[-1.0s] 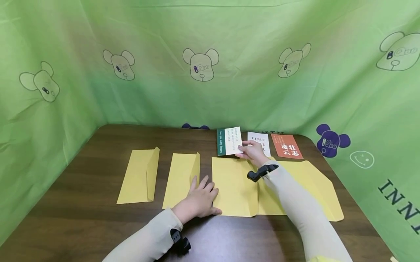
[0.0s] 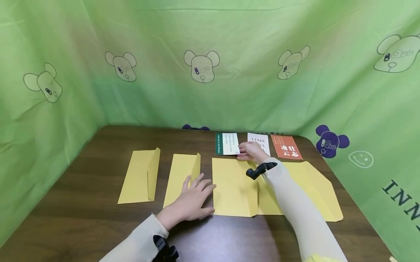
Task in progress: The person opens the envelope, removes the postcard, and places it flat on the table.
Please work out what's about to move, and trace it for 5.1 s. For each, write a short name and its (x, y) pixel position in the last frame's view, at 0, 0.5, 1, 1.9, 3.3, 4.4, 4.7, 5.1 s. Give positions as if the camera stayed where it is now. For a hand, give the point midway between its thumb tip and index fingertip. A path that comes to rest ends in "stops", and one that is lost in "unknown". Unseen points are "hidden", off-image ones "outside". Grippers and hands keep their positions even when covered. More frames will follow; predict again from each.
left hand: (226, 197) (196, 196) (185, 199) stops
right hand: (250, 145) (250, 145) (248, 143) (215, 173) (218, 192) (210, 188) stops

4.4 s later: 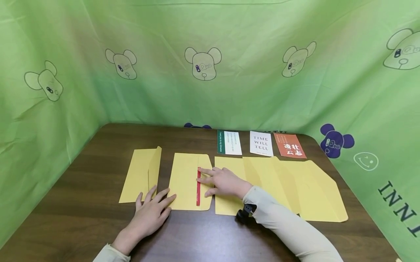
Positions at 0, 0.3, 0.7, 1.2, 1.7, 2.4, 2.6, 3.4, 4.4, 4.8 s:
red postcard with white characters: (198, 186) (199, 187) (199, 187) (199, 186) (199, 186) (199, 186) (200, 186) (199, 184) (202, 179) (203, 178)
right hand: (211, 188) (212, 188) (212, 188) (212, 189) (211, 186) (210, 177) (210, 177) (209, 176) (215, 168) (216, 167)

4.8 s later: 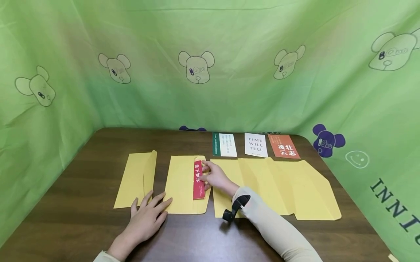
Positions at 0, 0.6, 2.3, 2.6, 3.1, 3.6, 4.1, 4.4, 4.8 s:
red postcard with white characters: (198, 180) (198, 180) (203, 179) (206, 179) (210, 179) (212, 178) (209, 173) (206, 168) (203, 161)
right hand: (211, 169) (215, 175) (223, 178) (228, 178) (232, 178) (235, 176) (233, 171) (229, 168) (227, 161)

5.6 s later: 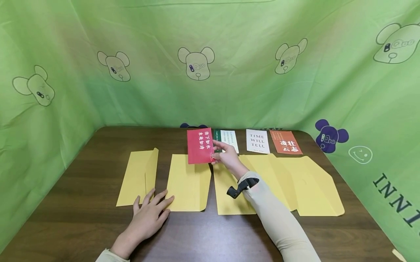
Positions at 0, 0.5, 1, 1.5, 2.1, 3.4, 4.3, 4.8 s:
red postcard with white characters: (200, 146) (196, 140) (195, 137) (197, 141) stops
right hand: (223, 148) (218, 143) (216, 140) (217, 143) (219, 141) (215, 139) (189, 152) (175, 167)

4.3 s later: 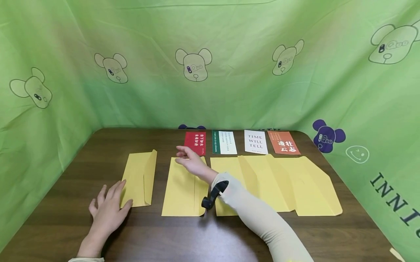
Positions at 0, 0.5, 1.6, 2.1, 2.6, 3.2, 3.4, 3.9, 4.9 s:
left hand: (140, 191) (143, 197) (147, 198) unknown
right hand: (187, 153) (173, 169) (162, 197) (167, 197) (175, 199) (177, 198) (178, 197) (174, 191) (168, 191)

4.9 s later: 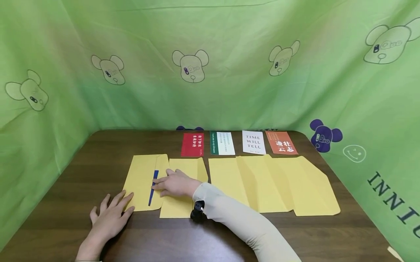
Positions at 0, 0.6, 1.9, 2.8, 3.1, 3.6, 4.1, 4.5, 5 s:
right hand: (166, 192) (169, 193) (168, 183) (168, 180) stops

